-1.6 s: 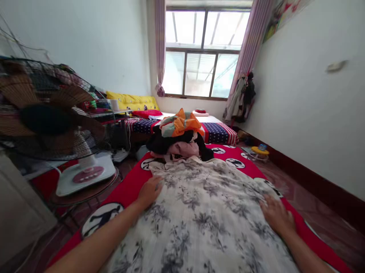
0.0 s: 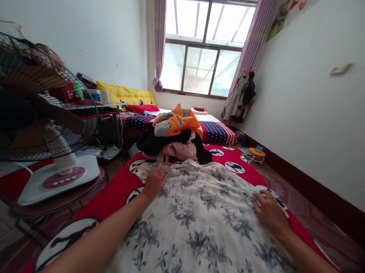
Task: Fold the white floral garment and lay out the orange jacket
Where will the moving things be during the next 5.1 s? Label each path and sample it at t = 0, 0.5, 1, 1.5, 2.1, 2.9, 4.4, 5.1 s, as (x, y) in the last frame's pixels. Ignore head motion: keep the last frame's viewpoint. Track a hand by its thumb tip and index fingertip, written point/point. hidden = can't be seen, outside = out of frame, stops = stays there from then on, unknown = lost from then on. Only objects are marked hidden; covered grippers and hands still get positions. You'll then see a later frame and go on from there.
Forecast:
white floral garment: (200, 216) (198, 211) (205, 213) (203, 223) (202, 238) (204, 221) (203, 201) (204, 201)
left hand: (166, 174)/(168, 166) (182, 168)/(182, 167) (188, 158)/(190, 156) (191, 190)/(193, 176) (158, 193)/(156, 181) (176, 203)/(179, 204) (186, 158)/(191, 157) (185, 158)/(190, 158)
right hand: (256, 200)/(253, 194) (223, 178)/(226, 174) (237, 164)/(236, 164) (219, 195)/(220, 183) (251, 216)/(257, 208) (237, 204)/(234, 201) (194, 173)/(194, 166) (194, 173)/(193, 166)

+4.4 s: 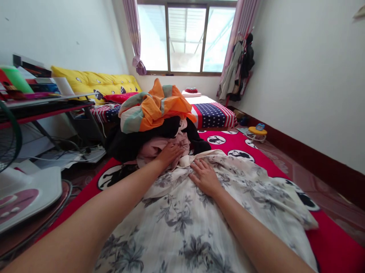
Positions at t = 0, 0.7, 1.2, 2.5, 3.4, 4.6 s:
white floral garment: (205, 214) (207, 213) (202, 214) (200, 214) (193, 222) (196, 260)
left hand: (178, 155)/(185, 153) (177, 154)/(183, 153) (180, 158)/(186, 158) (188, 169)/(189, 158) (162, 183)/(172, 178) (140, 202)/(149, 184)
right hand: (190, 175)/(189, 165) (190, 175)/(189, 164) (192, 173)/(192, 162) (193, 169)/(197, 158) (191, 206)/(192, 188) (193, 205)/(194, 191)

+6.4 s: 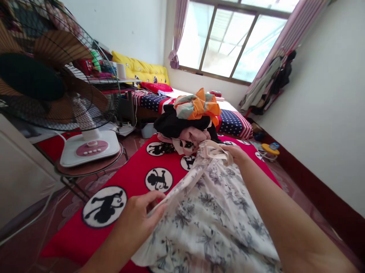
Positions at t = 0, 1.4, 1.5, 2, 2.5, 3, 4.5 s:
white floral garment: (214, 209) (219, 188) (219, 187) (224, 194) (226, 198) (224, 199) (226, 216)
left hand: (166, 203)/(166, 203) (208, 205)/(212, 188) (209, 205)/(213, 189) (207, 206)/(214, 191) (207, 204)/(214, 191) (206, 203)/(213, 191) outside/(180, 262)
right hand: (218, 146)/(218, 148) (216, 141)/(215, 143) (212, 142)/(211, 143) (217, 149)/(219, 149) (228, 173)/(227, 176) (215, 164)/(214, 160) (225, 237)/(219, 231)

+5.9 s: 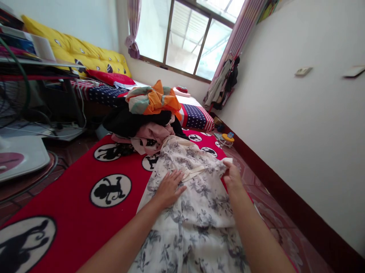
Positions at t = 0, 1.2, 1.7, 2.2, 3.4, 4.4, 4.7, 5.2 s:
white floral garment: (191, 201) (185, 216) (175, 205) (179, 193) (181, 181) (181, 182) stops
left hand: (185, 187)/(185, 174) (181, 165)/(182, 167) (167, 159)/(170, 159) (179, 171)/(176, 163) (173, 172)/(174, 170) (171, 168)/(171, 170) (167, 172)/(173, 164) (171, 174)/(180, 165)
right hand: (215, 157)/(216, 158) (243, 261)/(241, 263) outside (207, 168)/(207, 167) (198, 149)/(198, 152) (201, 149)/(199, 152) (194, 151)/(195, 149) (184, 154)/(184, 152)

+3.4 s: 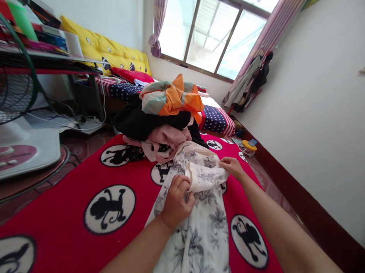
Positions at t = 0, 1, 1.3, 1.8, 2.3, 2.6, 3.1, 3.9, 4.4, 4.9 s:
white floral garment: (197, 205) (196, 205) (194, 203) (193, 206) (193, 206) (189, 223) (182, 249) (184, 264) (190, 223) (194, 197)
left hand: (188, 193)/(189, 194) (185, 186)/(185, 190) (180, 190)/(188, 181) (184, 192)/(196, 182) (185, 192)/(190, 178) (185, 192)/(189, 176) (167, 202)/(174, 191) outside unknown
right hand: (219, 163)/(219, 165) (223, 163)/(219, 165) (213, 163)/(214, 161) (201, 167)/(202, 164) (197, 172)/(196, 165) (193, 173)/(196, 163) (228, 255)/(220, 228) outside unknown

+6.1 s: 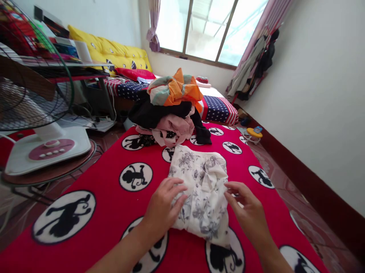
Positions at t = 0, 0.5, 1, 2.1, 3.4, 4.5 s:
left hand: (185, 195)/(188, 190) (196, 200)/(200, 192) (194, 174)/(194, 165) (201, 187)/(203, 187) (183, 215)/(189, 217) (181, 224)/(186, 234)
right hand: (226, 191)/(226, 186) (209, 168)/(201, 160) (209, 153)/(209, 154) (217, 187)/(223, 188) (225, 236)/(228, 245) (221, 241)/(223, 250)

